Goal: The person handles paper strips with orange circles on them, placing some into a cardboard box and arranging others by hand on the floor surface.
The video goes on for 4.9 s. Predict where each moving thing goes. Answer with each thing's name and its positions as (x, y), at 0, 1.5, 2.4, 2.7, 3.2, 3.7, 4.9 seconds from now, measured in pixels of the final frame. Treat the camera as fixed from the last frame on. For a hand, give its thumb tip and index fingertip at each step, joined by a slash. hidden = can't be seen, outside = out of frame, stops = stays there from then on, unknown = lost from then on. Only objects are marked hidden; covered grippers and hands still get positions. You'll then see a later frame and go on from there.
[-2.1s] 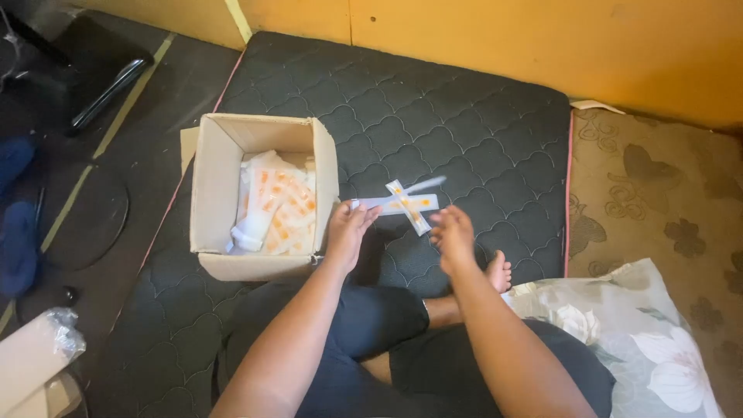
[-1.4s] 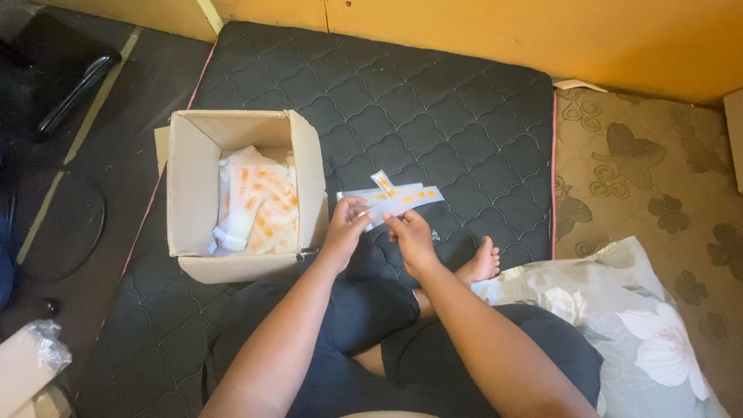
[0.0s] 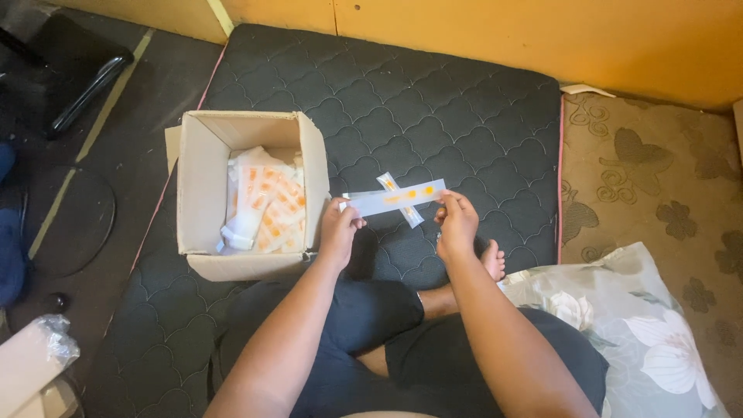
right hand: (445, 194)/(441, 192) (444, 195)/(440, 192) (444, 194)/(441, 193) (443, 193)/(440, 191) (444, 194)/(439, 187) (433, 197)/(432, 197) (403, 217)/(408, 207)

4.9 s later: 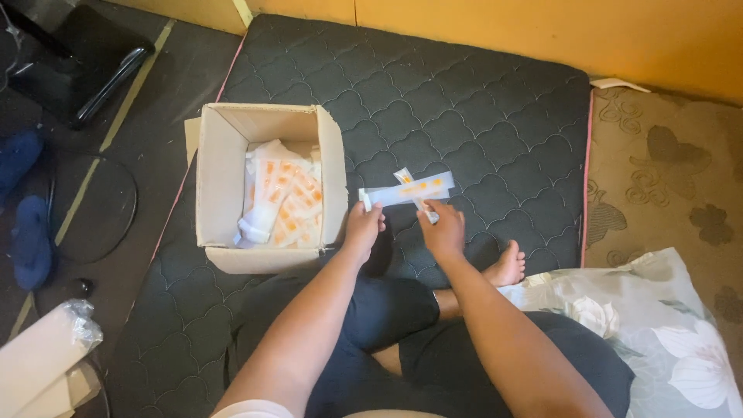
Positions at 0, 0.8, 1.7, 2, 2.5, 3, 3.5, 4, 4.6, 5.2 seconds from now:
narrow white strip with orange print: (416, 195) (446, 169) (409, 194) (405, 184) (412, 189) stops
translucent strip with orange circles: hidden hidden hidden hidden hidden (268, 152) (437, 196) (429, 201) (425, 192) (417, 189)
left hand: (379, 203)/(378, 206) (367, 204)/(367, 205) (392, 208)/(359, 186) (356, 178)/(367, 176) (270, 201)/(263, 203) (242, 175)/(241, 172) (404, 218)/(407, 210) (412, 215)/(408, 213) (391, 208)/(388, 201) (373, 188)/(375, 189)
right hand: (419, 214)/(424, 204) (463, 194)/(462, 188) (416, 223)/(417, 211) (390, 202)/(388, 193) (367, 180)/(363, 177) (401, 196)/(396, 194) (412, 226)/(403, 225) (408, 213)/(411, 216) (439, 197)/(440, 201) (470, 185)/(456, 190)

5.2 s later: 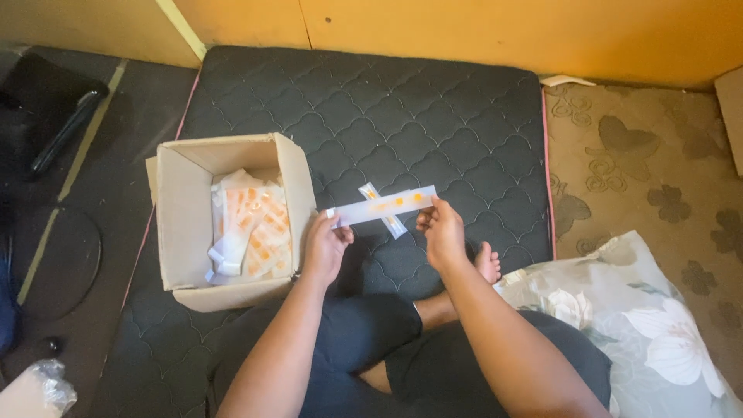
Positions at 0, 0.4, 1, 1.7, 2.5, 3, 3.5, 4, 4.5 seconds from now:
translucent strip with orange circles: (381, 207) (380, 206) (379, 205) (381, 203) (378, 198) (387, 212) (393, 213) (375, 217) (373, 235)
left hand: (337, 212)/(339, 212) (332, 209)/(335, 212) (330, 208)/(339, 209) (335, 211)/(342, 205) (343, 213)/(347, 207) (352, 217)/(354, 217) (372, 237)/(371, 228) (358, 218)/(352, 208) (366, 223)/(365, 226)
right hand: (432, 197)/(421, 203) (433, 197)/(420, 204) (434, 192)/(416, 200) (432, 197)/(430, 190) (392, 220)/(387, 221) (386, 220)/(378, 224) (383, 225)/(386, 232) (383, 227)/(381, 220) (374, 235)/(382, 247)

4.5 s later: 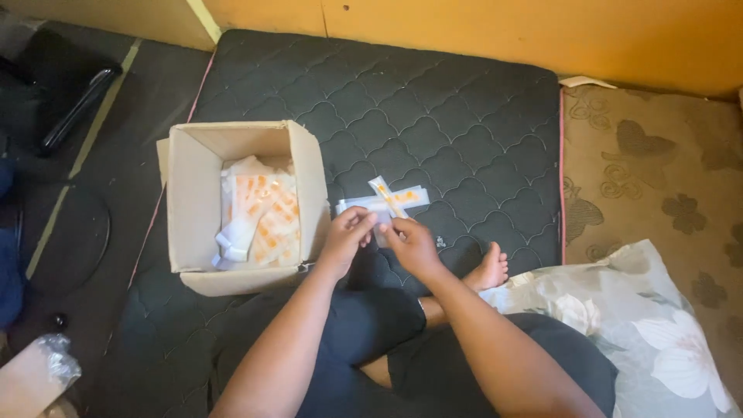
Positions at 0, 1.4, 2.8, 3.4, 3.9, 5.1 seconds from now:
translucent strip with orange circles: (382, 228) (363, 232) (366, 233) (365, 233) (365, 232) (410, 213)
left hand: (376, 215)/(375, 218) (348, 200)/(351, 210) (352, 201)/(356, 209) (353, 201)/(356, 208) (351, 201)/(354, 207) (371, 224)/(371, 226)
right hand: (383, 228)/(390, 241) (378, 286)/(374, 277) (376, 290)/(368, 277) (376, 290)/(367, 277) (374, 287)/(364, 274) (394, 220)/(395, 215)

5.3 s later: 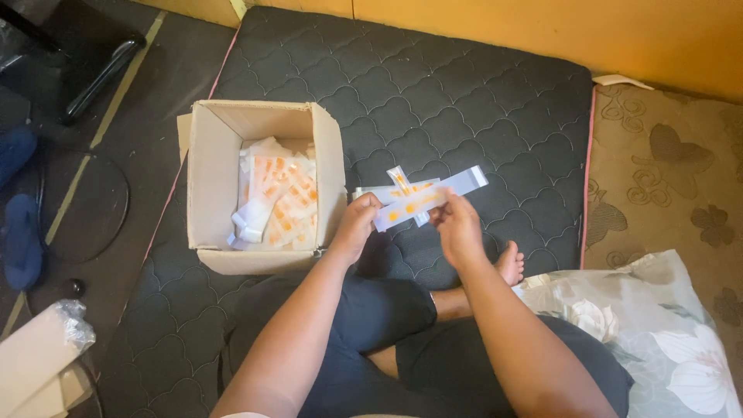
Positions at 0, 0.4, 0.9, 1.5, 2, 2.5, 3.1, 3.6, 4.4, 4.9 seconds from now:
translucent strip with orange circles: (430, 197) (421, 194) (423, 190) (421, 189) (420, 189) (421, 188) (420, 189) (418, 188) (403, 222) (407, 227)
left hand: (380, 213)/(382, 215) (369, 203)/(369, 207) (372, 198)/(372, 196) (369, 195)/(370, 192) (366, 190)/(369, 189) (364, 191)/(368, 190) (364, 191)/(368, 190) (362, 190)/(366, 190) (401, 214)/(403, 207) (395, 210)/(397, 215)
right hand: (447, 195)/(439, 197) (463, 189)/(458, 195) (465, 190)/(460, 192) (467, 191)/(461, 190) (466, 191)/(463, 194) (465, 190)/(464, 194) (464, 190)/(462, 190) (462, 189)/(463, 184) (405, 221)/(405, 225) (412, 213)/(415, 226)

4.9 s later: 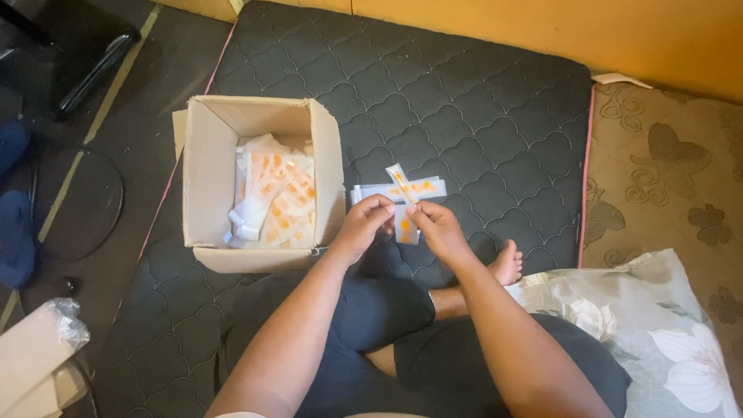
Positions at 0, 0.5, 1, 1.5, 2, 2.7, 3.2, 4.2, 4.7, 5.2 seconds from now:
translucent strip with orange circles: (406, 225) (389, 219) (387, 245) (387, 246) (386, 245) (432, 202) (417, 188) stops
left hand: (394, 208)/(396, 213) (377, 195)/(378, 199) (370, 192)/(373, 196) (371, 192)/(372, 196) (369, 191)/(374, 195) (400, 212)/(396, 206) (375, 198)/(374, 194) (371, 194)/(370, 191) stops
right hand: (412, 211)/(415, 224) (390, 232)/(388, 236) (388, 287)/(382, 277) (387, 288)/(380, 279) (385, 285)/(380, 276) (408, 208)/(413, 207) (450, 190)/(452, 189) (468, 190)/(469, 189) stops

